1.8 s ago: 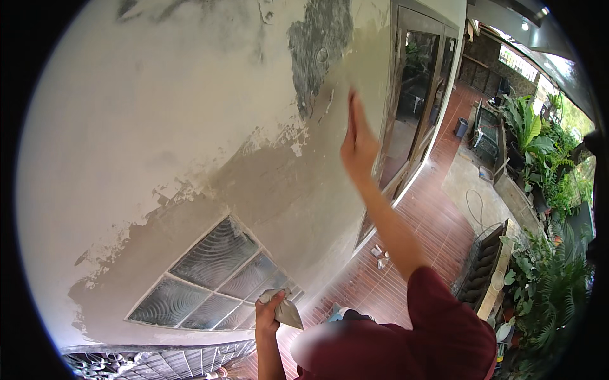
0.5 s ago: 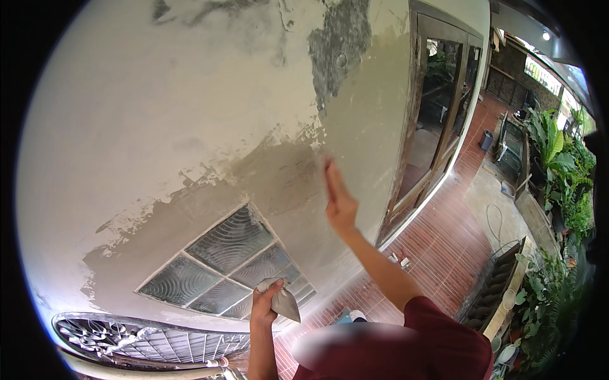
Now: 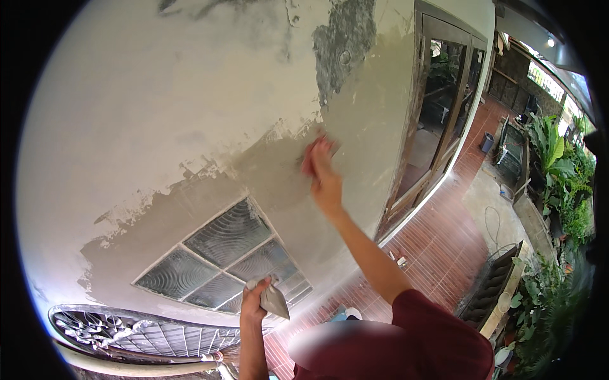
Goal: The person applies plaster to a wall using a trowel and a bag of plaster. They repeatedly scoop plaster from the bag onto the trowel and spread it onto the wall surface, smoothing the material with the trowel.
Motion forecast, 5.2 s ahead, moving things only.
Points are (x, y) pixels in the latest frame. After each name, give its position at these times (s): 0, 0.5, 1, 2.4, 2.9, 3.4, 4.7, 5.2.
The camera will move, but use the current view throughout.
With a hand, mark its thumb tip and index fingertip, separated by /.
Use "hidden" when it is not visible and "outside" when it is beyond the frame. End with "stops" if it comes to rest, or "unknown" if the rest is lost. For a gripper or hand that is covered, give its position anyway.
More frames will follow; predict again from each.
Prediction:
red plastic plaster spreader: (319, 155) (324, 237) (322, 249) (385, 71) (340, 162) (287, 184) (350, 205) (314, 135)
gray plaster-coated putty knife: (271, 297) (286, 265) (282, 271) (264, 292) (267, 299) (264, 299) (260, 291) (254, 308)
left hand: (270, 279)/(268, 277) (296, 254)/(292, 249) (291, 262)/(289, 253) (271, 278)/(269, 275) (275, 287)/(274, 284) (270, 288)/(269, 283) (266, 282)/(262, 275) (259, 297)/(257, 292)
right hand: (322, 170)/(318, 145) (337, 252)/(333, 241) (338, 265)/(332, 253) (383, 97)/(386, 72) (337, 181)/(346, 158) (290, 210)/(287, 184) (353, 224)/(355, 210) (314, 163)/(312, 137)

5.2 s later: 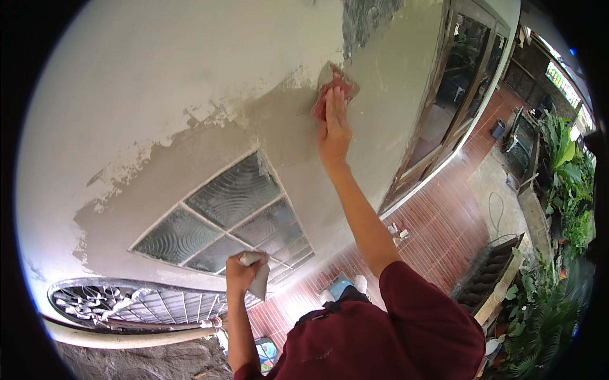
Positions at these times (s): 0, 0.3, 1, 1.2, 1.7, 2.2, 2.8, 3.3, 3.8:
red plastic plaster spreader: (333, 91) (317, 157) (306, 168) (360, 115) (315, 177) (388, 31) (332, 191) (325, 225) (317, 231)
gray plaster-coated putty knife: (257, 274) (251, 274) (252, 272) (260, 268) (266, 256) (253, 277) (261, 267) (282, 248) (280, 256)
left hand: (263, 261)/(260, 257) (257, 261)/(255, 255) (259, 258)/(257, 253) (269, 257)/(267, 251) (277, 244)/(274, 239) (260, 265)/(258, 260) (269, 253)/(267, 248) (292, 230)/(289, 231) (291, 247)/(288, 241)
right hand: (330, 120)/(331, 92) (327, 179)/(322, 158) (314, 187)/(306, 171) (359, 139)/(363, 117) (322, 195)/(316, 179) (386, 57)/(390, 33) (336, 216)/(337, 195) (345, 239)/(337, 227) (337, 243)/(327, 230)

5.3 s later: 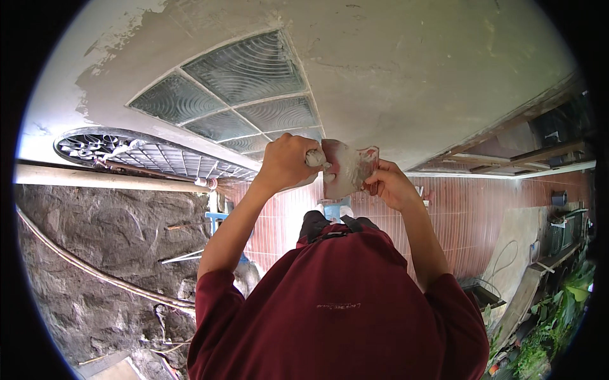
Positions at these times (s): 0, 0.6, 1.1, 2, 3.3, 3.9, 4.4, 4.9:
red plastic plaster spreader: (348, 168) (349, 167) (370, 140) (404, 38) outside (424, 97) (424, 18) (372, 131)
gray plaster-coated putty knife: (313, 161) (318, 162) (284, 181) (288, 180) (285, 189) (282, 195) (268, 194) (274, 192)
left hand: (320, 168)/(316, 157) (321, 165)/(322, 158) (293, 160)/(289, 153) (284, 157)/(288, 150) (278, 167)/(286, 162) (275, 172)/(283, 170) (253, 178)/(268, 176) (267, 172)/(281, 175)
right hand: (368, 178)/(362, 170) (368, 178)/(362, 169) (388, 151)/(381, 138) (426, 57)/(403, 41) (415, 22)/(402, 1) (424, 113)/(431, 96) (423, 34)/(422, 13) (375, 148)/(379, 133)

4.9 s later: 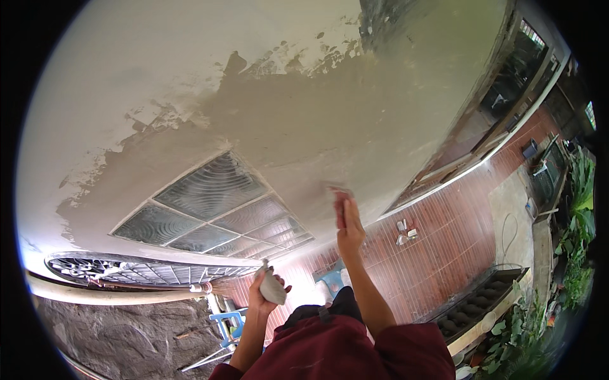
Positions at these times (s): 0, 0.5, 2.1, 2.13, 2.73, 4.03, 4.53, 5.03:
red plastic plaster spreader: (339, 200) (329, 242) (318, 248) (318, 248) (313, 256) (314, 260) (317, 260) (318, 246)
gray plaster-coated putty knife: (271, 286) (281, 261) (284, 260) (284, 260) (282, 254) (270, 249) (248, 267) (274, 269)
left hand: (258, 270)/(272, 269) (296, 258)/(295, 244) (297, 257)/(289, 248) (297, 258)/(289, 249) (294, 252)/(286, 243) (280, 244)/(275, 235) (247, 263)/(250, 251) (276, 272)/(283, 259)
right hand: (346, 215)/(345, 201) (347, 252)/(340, 244) (335, 251)/(328, 243) (335, 251)/(328, 243) (328, 258)/(322, 253) (328, 263)/(322, 258) (335, 262)/(328, 256) (329, 260)/(322, 244)

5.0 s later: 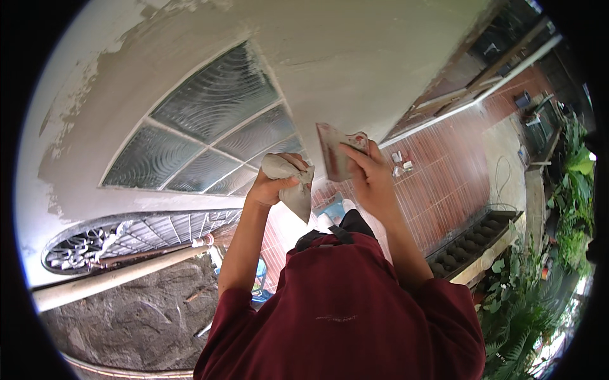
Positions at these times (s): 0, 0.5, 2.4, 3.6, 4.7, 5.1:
red plastic plaster spreader: (339, 151) (358, 148) (383, 151) (412, 50) (386, 89) (449, 36)
gray plaster-coated putty knife: (292, 182) (326, 173) (350, 188) (273, 188) (266, 211) (268, 206)
left hand: (295, 184)/(300, 170) (342, 173)/(343, 163) (363, 179)/(367, 165) (265, 170)/(271, 161) (251, 201)/(258, 192) (252, 197)/(260, 187)
right hand: (351, 166)/(343, 148) (359, 176)/(362, 158) (457, 326)/(462, 328) (414, 72)/(416, 58) (389, 104)/(395, 92) (437, 58)/(437, 51)

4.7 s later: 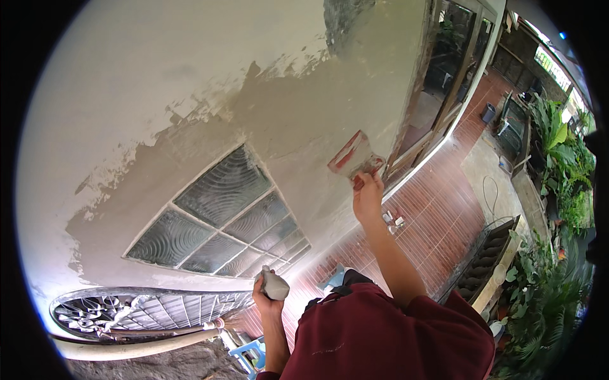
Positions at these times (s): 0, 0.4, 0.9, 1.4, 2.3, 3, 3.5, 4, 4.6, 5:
red plastic plaster spreader: (355, 160) (393, 98) (378, 47) (338, 49) (310, 71) (355, 50) (377, 71) (360, 36) (344, 191) (333, 216)
gray plaster-coated putty knife: (274, 285) (275, 280) (277, 276) (283, 269) (275, 290) (277, 295) (282, 283) (272, 321) (301, 236) (298, 233)
left hand: (260, 277)/(264, 269) (260, 273)/(266, 264) (262, 268)/(268, 261) (266, 261)/(272, 253) (257, 283)/(265, 274) (260, 285)/(266, 279) (270, 276)/(274, 272) (258, 315)/(262, 311) (306, 229)/(301, 217) (308, 221)/(304, 218)
right hand: (360, 172)/(362, 160) (388, 121)/(387, 115) (383, 75)/(384, 48) (336, 77)/(334, 52) (308, 100)/(311, 67) (352, 77)/(360, 46) (376, 83)/(386, 59) (357, 60)/(364, 31) (358, 200)/(354, 187) (353, 220)/(348, 210)

